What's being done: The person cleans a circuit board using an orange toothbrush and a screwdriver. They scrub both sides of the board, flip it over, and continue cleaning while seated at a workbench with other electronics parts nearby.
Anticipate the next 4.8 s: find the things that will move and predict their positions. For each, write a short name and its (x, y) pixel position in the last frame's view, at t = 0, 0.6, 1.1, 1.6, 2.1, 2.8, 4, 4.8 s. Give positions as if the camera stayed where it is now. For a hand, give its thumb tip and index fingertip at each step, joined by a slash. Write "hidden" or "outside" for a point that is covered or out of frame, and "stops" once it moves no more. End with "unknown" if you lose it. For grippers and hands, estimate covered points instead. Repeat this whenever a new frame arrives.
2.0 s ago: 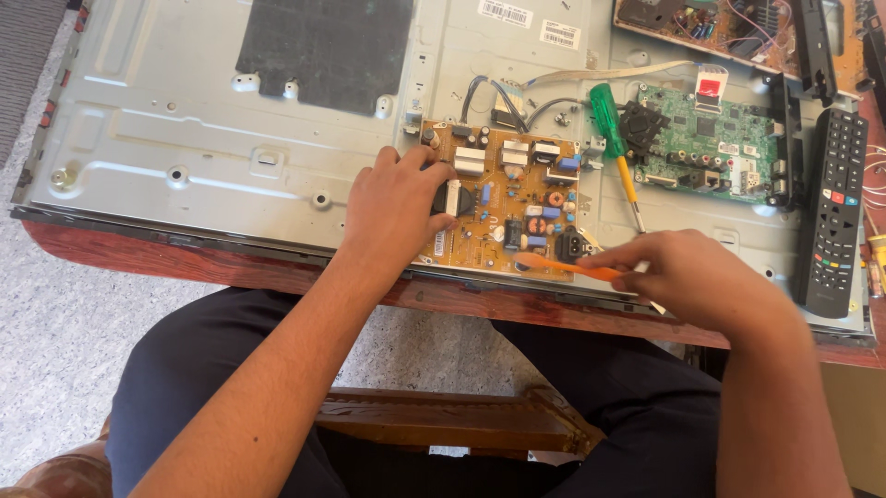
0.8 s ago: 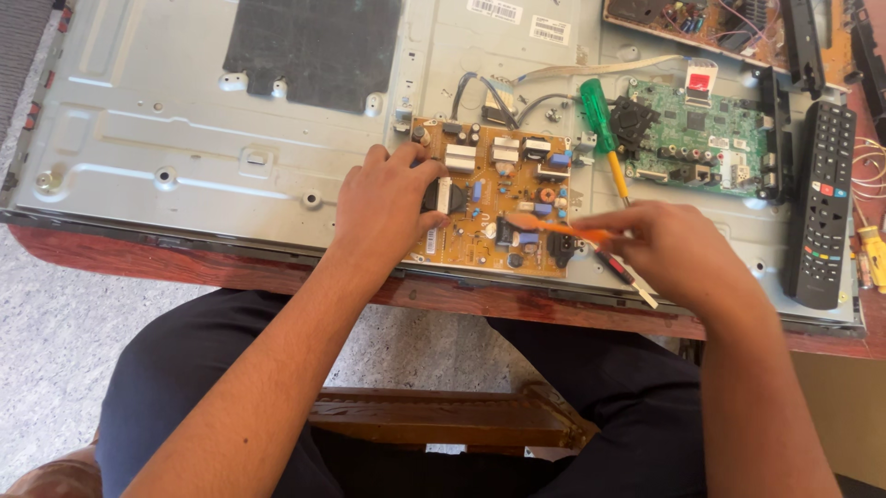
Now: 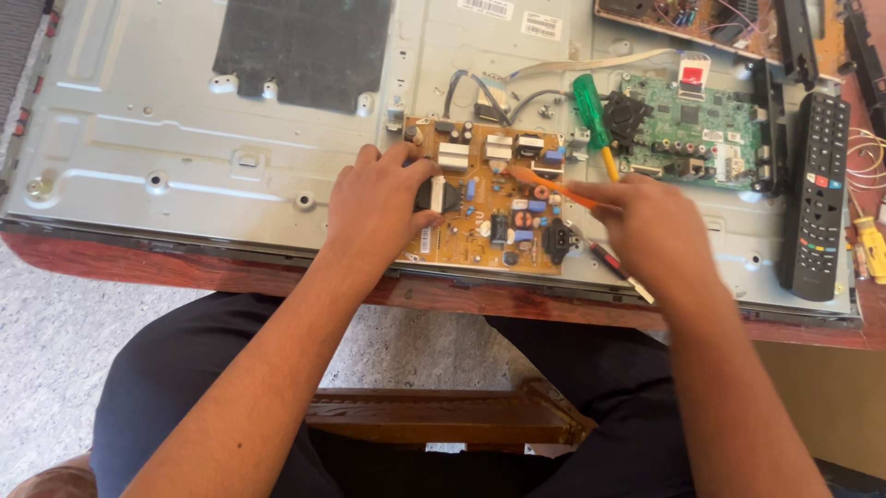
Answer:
orange toothbrush: (581, 201) (626, 220) (631, 235) (599, 228) (597, 227) (571, 339) (570, 326) (591, 288)
right hand: (599, 214)/(581, 190) (644, 237)/(620, 210) (642, 250)/(625, 225) (615, 238)/(594, 216) (613, 243)/(591, 222) (568, 338)/(585, 322) (562, 328)/(586, 336) (598, 303)/(598, 290)

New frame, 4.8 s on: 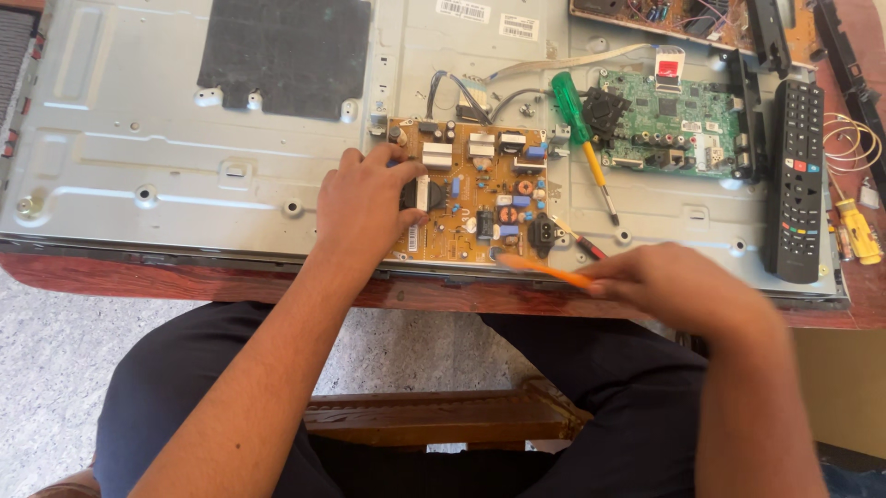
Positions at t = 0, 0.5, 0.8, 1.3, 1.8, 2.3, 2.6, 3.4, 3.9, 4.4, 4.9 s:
orange toothbrush: (579, 281) (621, 271) (598, 231) (604, 243) (514, 243) (459, 220) (442, 245) (328, 237) (311, 218) (303, 236) (322, 224)
left hand: (424, 223)/(421, 174) (424, 226)/(421, 175) (423, 226)/(422, 175) (423, 224)/(420, 174) (416, 220)/(418, 171) (403, 215)/(411, 157) (415, 179)/(396, 161) (370, 204)/(364, 215) (350, 205)/(368, 182) (356, 226)/(372, 208) (354, 205)/(375, 190)
right hand: (586, 295)/(586, 283) (636, 277)/(626, 266) (624, 242)/(611, 224) (618, 253)/(607, 233) (531, 262)/(512, 231) (466, 240)/(455, 210) (445, 269)/(439, 221) (481, 206)/(477, 161) (507, 220)/(517, 166) (508, 222)/(510, 174) (506, 221)/(506, 181)

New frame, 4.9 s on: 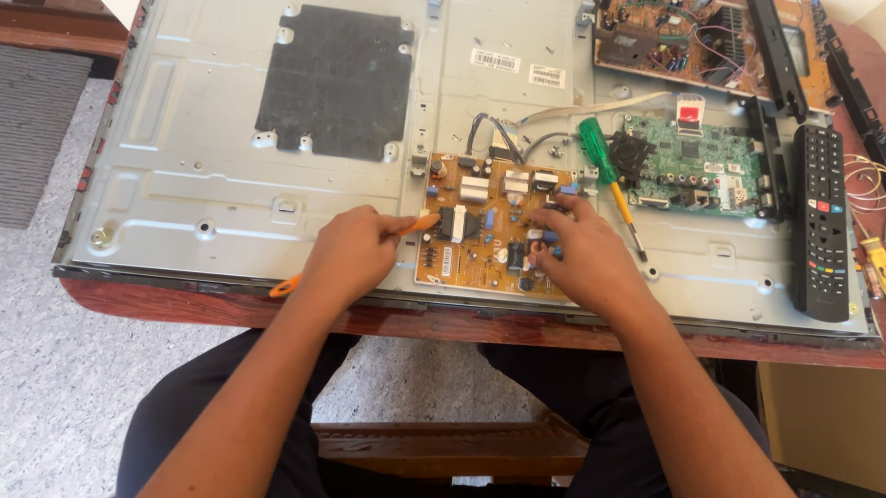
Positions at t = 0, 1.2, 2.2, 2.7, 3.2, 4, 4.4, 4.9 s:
orange toothbrush: (357, 255) (432, 261) (447, 275) (468, 285) (511, 308) (503, 287) (504, 299) (536, 297)
left hand: (388, 238)/(407, 223) (440, 227)/(410, 167) (424, 245)/(420, 238) stops
right hand: (534, 256)/(533, 217) (450, 290)/(470, 223) (470, 319)/(464, 249) (484, 326)/(479, 262) (513, 328)/(483, 280) (537, 302)/(486, 268) (538, 314)/(479, 285) (572, 312)/(526, 286)

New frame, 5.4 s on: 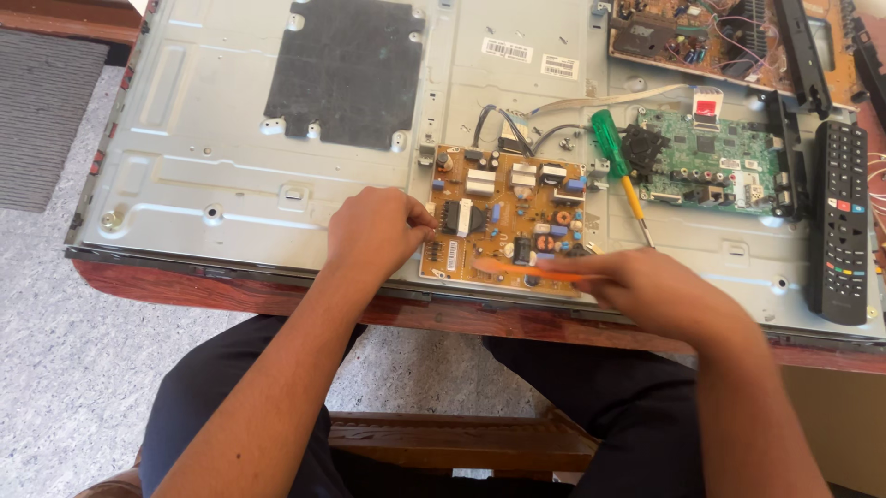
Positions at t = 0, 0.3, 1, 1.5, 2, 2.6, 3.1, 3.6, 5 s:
orange toothbrush: (559, 275) (539, 268) (530, 255) (516, 221) (500, 208) (522, 189) (467, 198) (461, 203) (514, 217)
right hand: (576, 293)/(530, 259) (580, 289)/(529, 257) (582, 266)/(525, 239) (545, 247)/(516, 212) (530, 219)/(506, 190) (541, 212)/(520, 179) (478, 231)/(472, 180) (468, 230)/(469, 185) (529, 244)/(524, 196)

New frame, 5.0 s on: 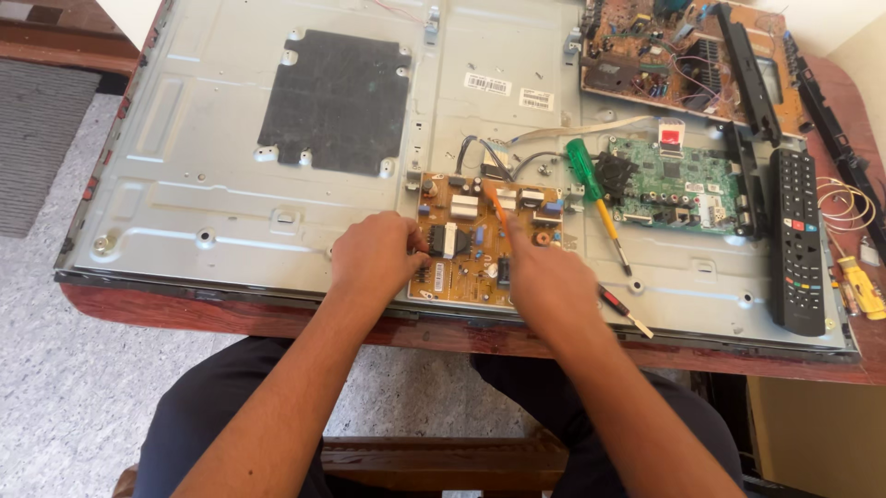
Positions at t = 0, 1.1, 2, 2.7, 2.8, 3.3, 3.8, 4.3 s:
orange toothbrush: (508, 235) (501, 232) (512, 251) (540, 273) (530, 257) (560, 262) (576, 272) (611, 253)
right hand: (522, 260)/(517, 216) (511, 259)/(510, 211) (516, 271)/(513, 228) (538, 280)/(529, 245) (529, 271)/(524, 236) (560, 267)/(554, 239) (585, 281)/(566, 252) (616, 269)/(596, 245)

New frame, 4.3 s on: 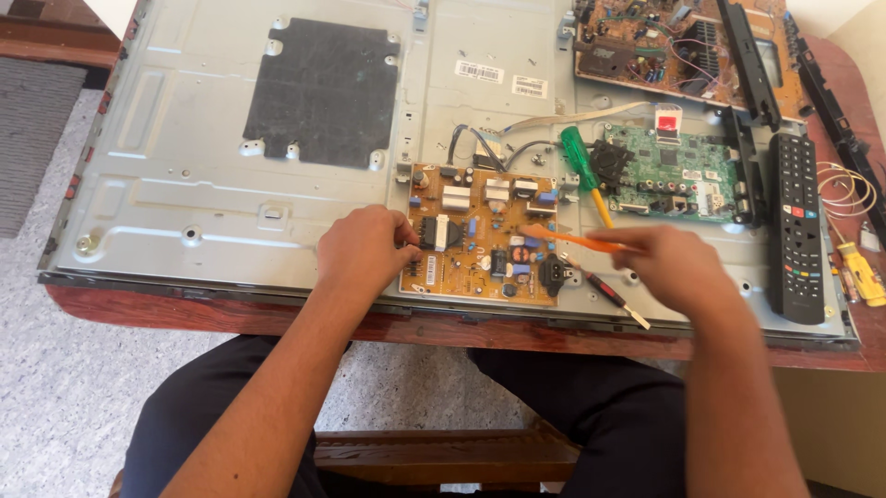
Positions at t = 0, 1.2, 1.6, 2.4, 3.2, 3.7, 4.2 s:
orange toothbrush: (604, 246) (631, 244) (642, 249) (624, 267) (641, 270) (694, 264) (718, 318)
right hand: (609, 262)/(589, 238) (630, 254)/(615, 233) (641, 265)/(625, 244) (618, 279)/(596, 258) (649, 283)/(630, 262) (705, 280)/(700, 257) (582, 231)/(579, 220)

